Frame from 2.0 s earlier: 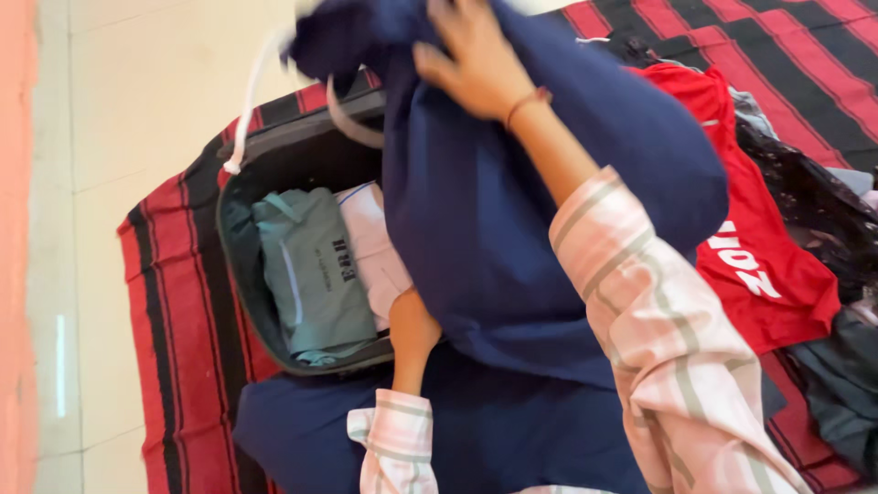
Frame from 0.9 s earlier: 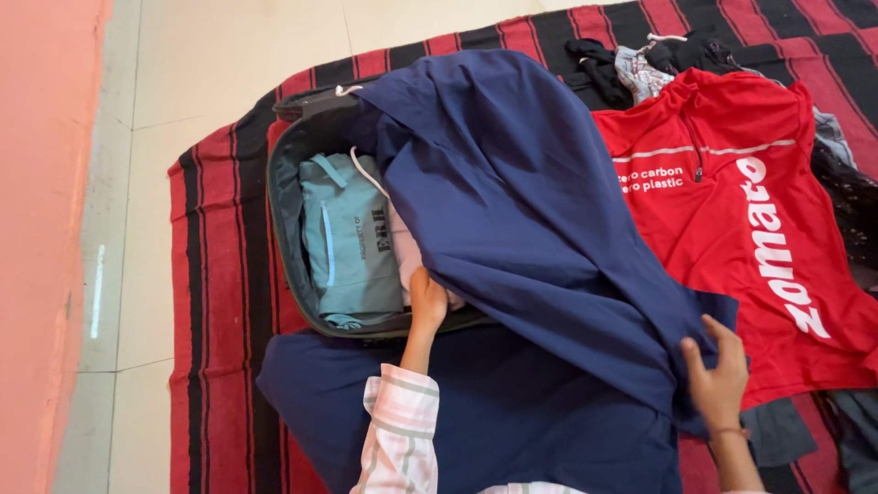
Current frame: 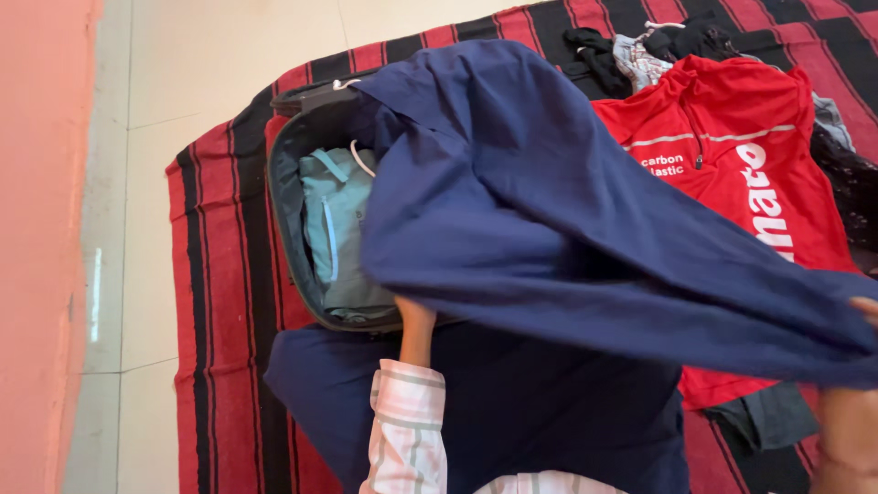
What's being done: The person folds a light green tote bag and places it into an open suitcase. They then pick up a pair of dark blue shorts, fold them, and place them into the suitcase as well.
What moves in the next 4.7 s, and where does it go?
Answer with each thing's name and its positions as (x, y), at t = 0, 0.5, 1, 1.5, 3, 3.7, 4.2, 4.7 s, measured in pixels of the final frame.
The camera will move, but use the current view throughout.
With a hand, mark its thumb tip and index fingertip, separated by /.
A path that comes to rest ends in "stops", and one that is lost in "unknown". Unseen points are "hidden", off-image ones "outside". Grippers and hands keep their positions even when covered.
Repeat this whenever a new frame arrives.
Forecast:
dark blue drawstring shorts: (528, 213) (504, 237) (500, 236) (496, 240) (522, 249) (512, 312) (525, 333) (525, 343)
left hand: (420, 248)/(434, 269) (416, 292)/(427, 306) (434, 298)/(443, 305) (474, 284)/(481, 283) (363, 340)/(367, 337) (400, 346)/(367, 323) (392, 367)/(388, 359) (432, 344)/(421, 333)

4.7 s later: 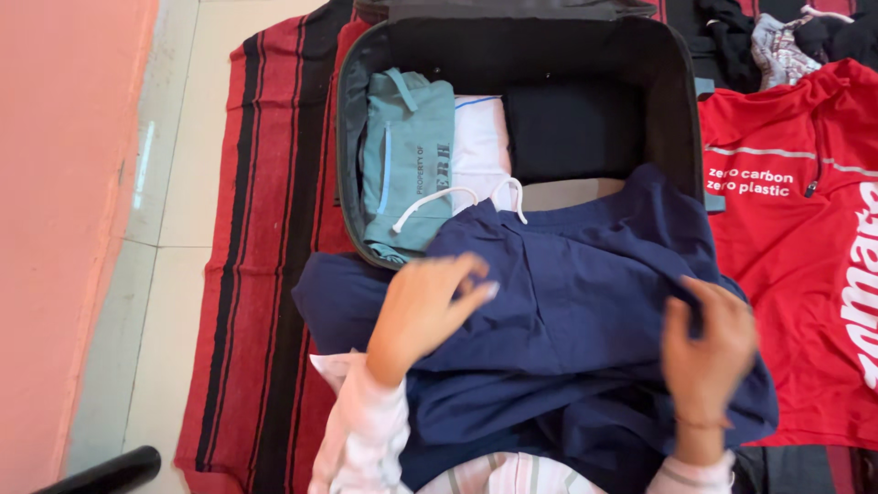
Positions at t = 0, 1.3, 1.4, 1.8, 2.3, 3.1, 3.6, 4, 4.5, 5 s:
dark blue drawstring shorts: (576, 316) (550, 298) (549, 299) (547, 297) (547, 299) (550, 294) (550, 297) (544, 294) (544, 297) (546, 301)
left hand: (486, 290)/(474, 276) (484, 176)/(473, 178) (481, 173)/(469, 176) (470, 169)/(461, 176) (404, 171)/(452, 173) (372, 189)/(428, 147) (470, 197)/(464, 151) (461, 201)/(470, 161) (463, 202)/(468, 166) (482, 202)/(447, 167)
right hand: (672, 304)/(687, 286) (556, 194)/(560, 179) (567, 191)/(570, 176) (615, 184)/(611, 166) (622, 180)/(614, 169) (612, 190)/(625, 169) (601, 192)/(614, 166) (613, 186)/(622, 173) stops

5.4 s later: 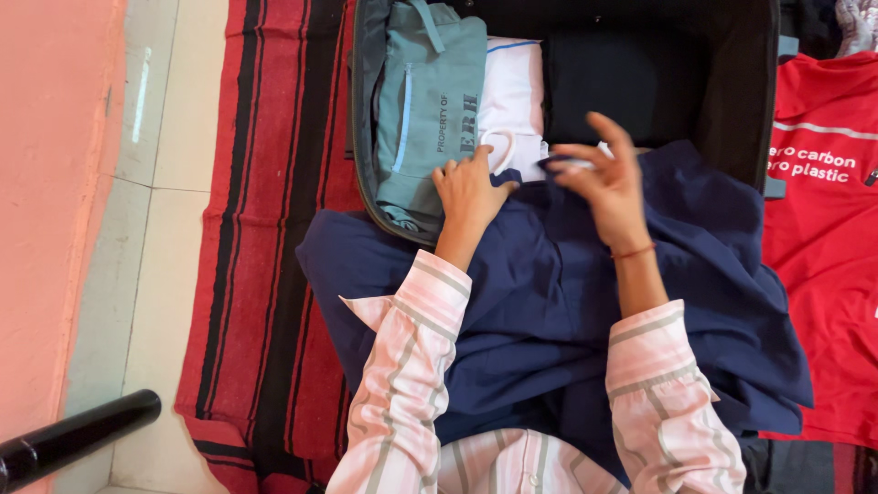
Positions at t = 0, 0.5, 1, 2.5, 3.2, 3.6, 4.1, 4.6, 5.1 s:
left hand: (512, 185)/(487, 151) (493, 152)/(486, 152) (487, 134)/(487, 142) (513, 149)/(522, 138) (526, 177)/(523, 164) (514, 162)/(510, 154) (504, 159)/(500, 150) (497, 165)/(483, 165) (507, 179)/(488, 163)
right hand: (573, 174)/(593, 129) (573, 166)/(588, 167) (565, 153)/(579, 176) (516, 164)/(514, 167) (536, 140)/(535, 138) (522, 154)/(522, 165) (527, 156)/(525, 152) (592, 143)/(578, 144) (529, 179)/(525, 168)

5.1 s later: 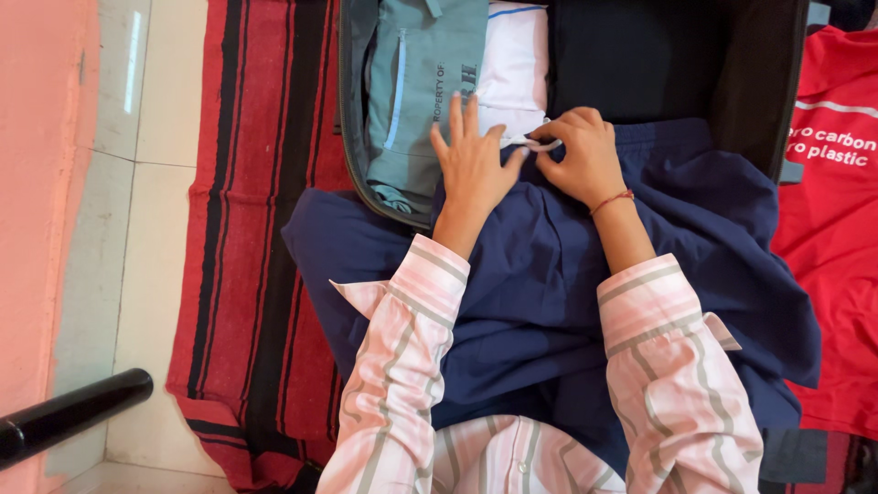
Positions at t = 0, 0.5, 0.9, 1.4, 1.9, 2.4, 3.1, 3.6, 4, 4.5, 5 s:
left hand: (518, 151)/(499, 132) (508, 129)/(498, 126) (504, 127)/(502, 110) (495, 117)/(500, 104) (489, 116)/(490, 108) (456, 119)/(454, 122) (462, 93)/(477, 118) (519, 124)/(530, 131) (538, 142)/(544, 146) (529, 119)/(528, 143) (537, 118)/(517, 136)
right hand: (541, 152)/(538, 139) (560, 111)/(562, 110) (557, 112)/(560, 110) (543, 125)/(540, 116) (548, 123)/(549, 122) (564, 129)/(559, 134) (558, 123)/(567, 137) (545, 139)/(540, 156) (557, 120)/(530, 124) (537, 136)/(529, 140) (554, 115)/(540, 127)

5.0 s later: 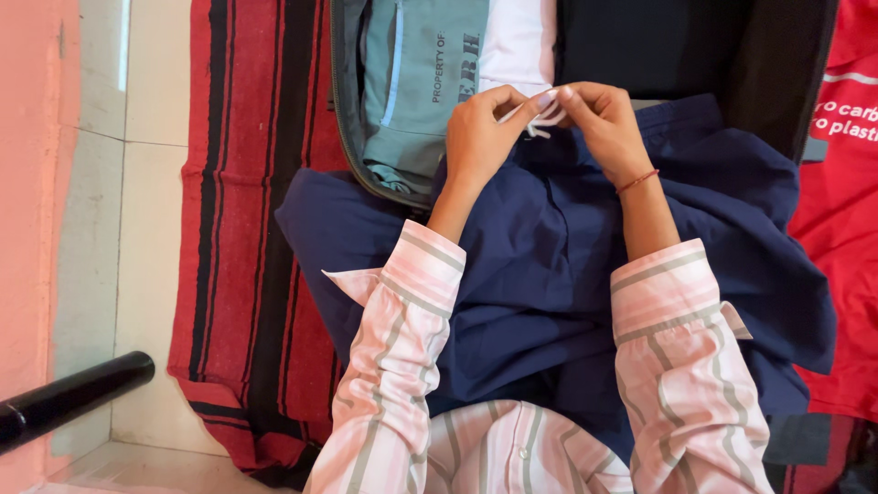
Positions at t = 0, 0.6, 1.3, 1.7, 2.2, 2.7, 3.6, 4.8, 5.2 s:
dark blue drawstring shorts: (572, 248) (572, 247) (594, 264) (595, 274) (602, 286) (605, 292) (607, 273) (604, 262) (595, 270)
left hand: (545, 94)/(524, 114) (479, 89)/(470, 108) (562, 242)/(559, 225) (486, 224)/(474, 223) (476, 220)/(465, 212) (562, 322)/(555, 287) (512, 189)/(499, 167) (409, 173)/(383, 98) (399, 180)/(358, 58)
right hand: (563, 90)/(549, 104) (644, 76)/(628, 90) (602, 239)/(605, 237) (594, 255)/(593, 253) (597, 263)/(597, 263) (602, 264)/(603, 263) (681, 153)/(742, 104) outside outside

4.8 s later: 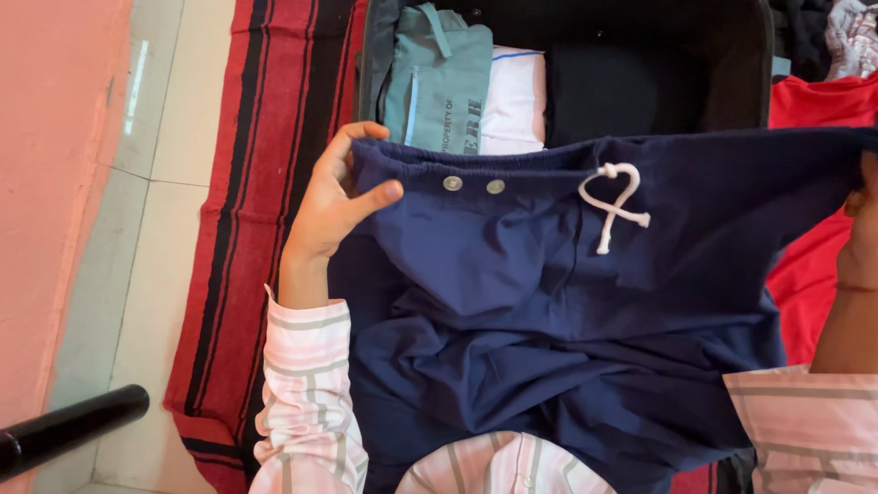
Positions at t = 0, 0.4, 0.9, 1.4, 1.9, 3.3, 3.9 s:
dark blue drawstring shorts: (576, 281) (568, 289) (573, 288) (572, 285) (573, 323) (582, 393) outside
left hand: (402, 190)/(382, 131) (394, 194)/(363, 98) (372, 151)/(364, 129) (370, 144)/(378, 134) (403, 239)/(388, 209) (457, 387)/(478, 369) outside
right hand: (868, 171)/(858, 183) (846, 190)/(843, 196) (868, 194)/(849, 190) outside/(851, 198) (765, 235)/(791, 215) (631, 423)/(612, 423) outside

